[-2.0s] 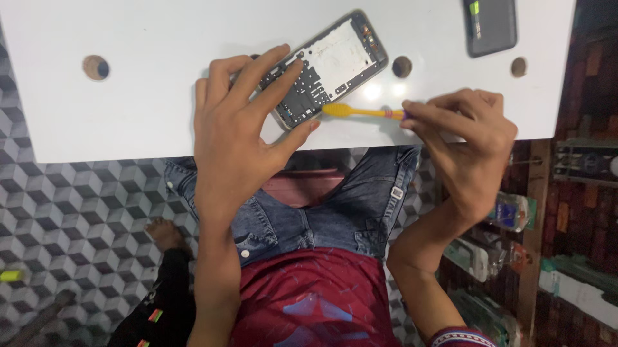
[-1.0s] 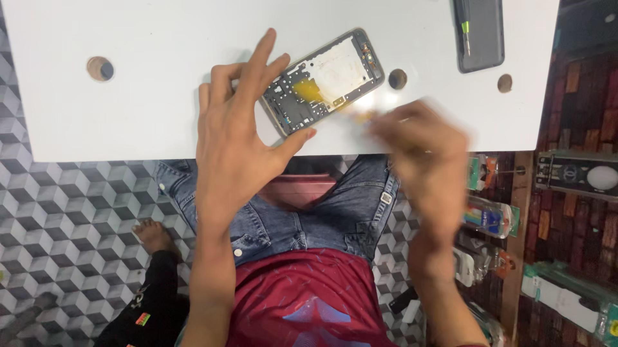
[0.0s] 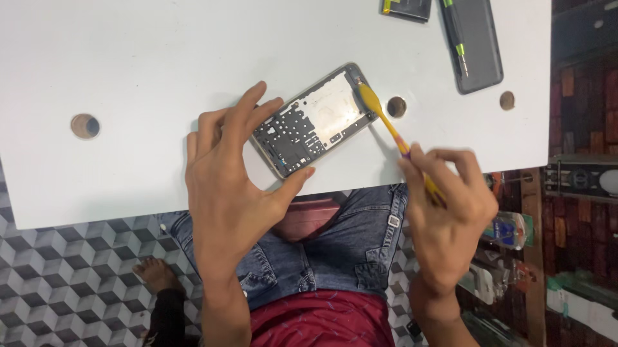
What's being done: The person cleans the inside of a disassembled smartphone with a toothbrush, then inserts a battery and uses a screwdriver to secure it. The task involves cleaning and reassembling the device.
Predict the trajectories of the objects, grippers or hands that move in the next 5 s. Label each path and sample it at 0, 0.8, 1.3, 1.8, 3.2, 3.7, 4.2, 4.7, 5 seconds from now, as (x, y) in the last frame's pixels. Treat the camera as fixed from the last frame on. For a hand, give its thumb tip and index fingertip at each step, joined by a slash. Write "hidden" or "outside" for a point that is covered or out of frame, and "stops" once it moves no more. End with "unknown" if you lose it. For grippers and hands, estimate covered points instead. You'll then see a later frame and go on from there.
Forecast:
yellow and purple toothbrush: (400, 143) (383, 120) (309, 180) (333, 153) (343, 177) (392, 142) (330, 166) (392, 108) (386, 131)
opened smartphone body: (313, 120) (314, 123) (306, 127) (319, 135) (316, 117) (314, 117) (318, 116) (317, 118) (313, 120)
left hand: (311, 174)/(262, 90) (307, 173)/(267, 96) (309, 175)/(224, 81) (313, 181)/(195, 91) (311, 181)/(293, 127) (308, 181)/(289, 126) (311, 170)/(264, 89) (309, 173)/(259, 100) (306, 172)/(259, 100)
right hand: (403, 156)/(409, 146) (389, 142)/(390, 133) (326, 197)/(318, 188) (344, 171)/(346, 156) (363, 185)/(357, 178) (400, 156)/(397, 145) (356, 172)/(351, 164) (395, 134)/(398, 127) (383, 155)/(385, 137)

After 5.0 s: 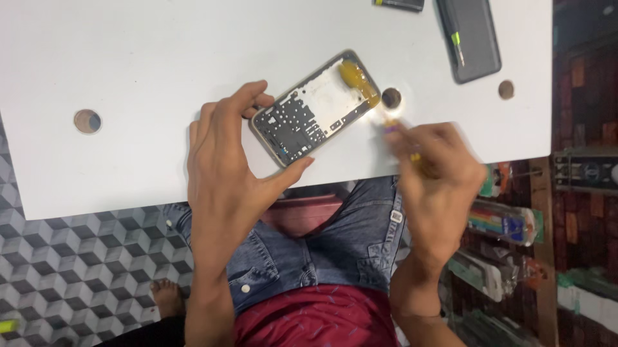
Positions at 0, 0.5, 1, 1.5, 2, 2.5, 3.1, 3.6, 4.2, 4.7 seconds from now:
yellow and purple toothbrush: (388, 121) (379, 152) (358, 169) (404, 153) (401, 107) (416, 149) (399, 122) (383, 115) (393, 65) (378, 76)
opened smartphone body: (315, 109) (317, 109) (319, 105) (315, 110) (320, 105) (323, 109) (324, 113) (322, 109) (322, 110) (326, 104)
left hand: (308, 161)/(261, 87) (309, 160)/(267, 89) (308, 160)/(267, 89) (305, 163)/(266, 95) (308, 159)/(278, 101) (307, 159)/(279, 104) (307, 163)/(278, 104) (305, 162)/(274, 100) (307, 161)/(279, 101) (312, 159)/(283, 108)
right hand: (385, 145)/(388, 127) (381, 162)/(389, 168) (369, 189)/(368, 178) (409, 166)/(409, 163) (404, 130)/(411, 118) (418, 162)/(428, 147) (397, 137)/(399, 132) (395, 117)/(389, 107) (409, 64)/(409, 43) (410, 71)/(412, 53)

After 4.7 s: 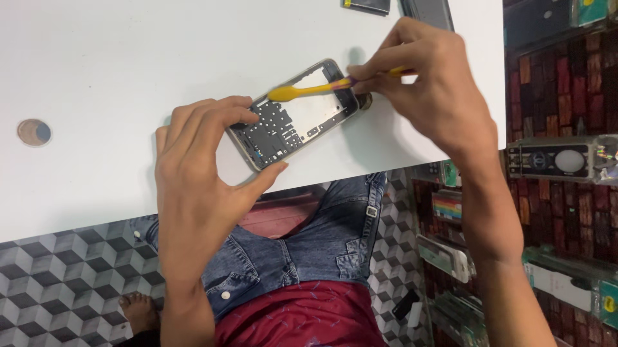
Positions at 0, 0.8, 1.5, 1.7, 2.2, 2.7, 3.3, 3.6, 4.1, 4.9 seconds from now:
yellow and purple toothbrush: (342, 84) (406, 105) (346, 118) (355, 130) (354, 119) (358, 110) (372, 143) (342, 109) (344, 84) (346, 108)
left hand: (283, 168)/(250, 121) (281, 172)/(247, 120) (280, 178)/(258, 124) (282, 169)/(255, 119) (282, 172)/(251, 119) (284, 169)/(254, 118) (283, 168)/(254, 115) (282, 163)/(249, 111) (282, 162)/(248, 114) (296, 177)/(244, 106)
right hand: (371, 78)/(371, 62) (404, 122)/(405, 101) (372, 152)/(366, 127) (378, 153)/(369, 126) (379, 148)/(371, 120) (384, 136)/(375, 123) (407, 147)/(384, 136) (386, 93)/(370, 90) (367, 95)/(355, 88) (373, 100)/(373, 99)

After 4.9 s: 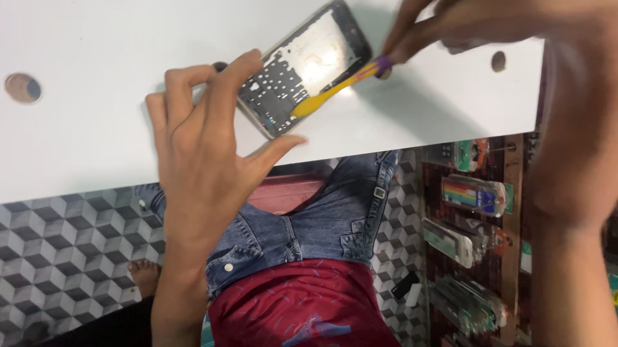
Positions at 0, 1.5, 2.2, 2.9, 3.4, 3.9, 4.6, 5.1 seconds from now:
yellow and purple toothbrush: (369, 70) (337, 100) (383, 43) (353, 137) (389, 123) (348, 151) (319, 145) (349, 118)
opened smartphone body: (302, 70) (309, 64) (320, 67) (317, 66) (317, 75) (318, 67) (319, 67) (319, 72)
left hand: (310, 144)/(256, 55) (304, 138)/(232, 49) (291, 134)/(264, 101) (291, 139)/(234, 66) (296, 140)/(262, 71) (297, 139)/(261, 64) (299, 138)/(259, 67) (298, 142)/(259, 71)
right hand: (401, 61)/(401, 61) (360, 106)/(355, 91) (407, 43)/(396, 25) (377, 136)/(366, 128) (389, 146)/(378, 135) (385, 162)/(372, 146) (361, 152)/(351, 136) (370, 145)/(362, 133)

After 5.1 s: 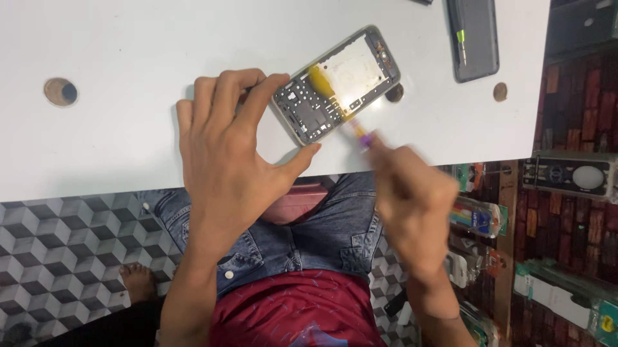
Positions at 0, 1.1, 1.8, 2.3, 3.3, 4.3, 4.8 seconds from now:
yellow and purple toothbrush: (358, 130) (329, 152) (356, 171) (354, 133) (347, 168) (369, 165) (406, 120)
right hand: (377, 157)/(370, 144) (362, 184)/(353, 162) (386, 183)/(377, 172) (389, 152)/(378, 143) (389, 169)/(374, 154) (394, 183)/(386, 167) (409, 151)/(404, 130)

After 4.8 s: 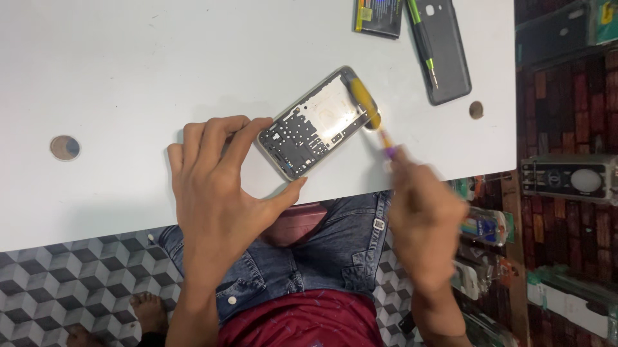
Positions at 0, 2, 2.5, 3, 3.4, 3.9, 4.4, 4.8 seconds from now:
yellow and purple toothbrush: (387, 145) (443, 146) (456, 155) (438, 171) (398, 207) (338, 247) (347, 246) (400, 230)
opened smartphone body: (317, 123) (298, 145) stops
black phone battery: (378, 16) (378, 16) (336, 39) (288, 65) (300, 213) (319, 210) (329, 204) (349, 212)
left hand: (297, 182)/(265, 126) (339, 81)/(319, 38) (321, 32)/(304, 31) (302, 60)/(299, 48) (287, 176)/(329, 151) (254, 168)/(344, 186) (266, 173)/(356, 190) (280, 223)/(383, 184)
right hand: (393, 173)/(386, 154) (434, 167)/(420, 160) (444, 173)/(422, 163) (432, 187)/(410, 175) (394, 227)/(375, 210) (359, 250)/(355, 242) (366, 240)/(369, 240) (390, 249)/(391, 255)

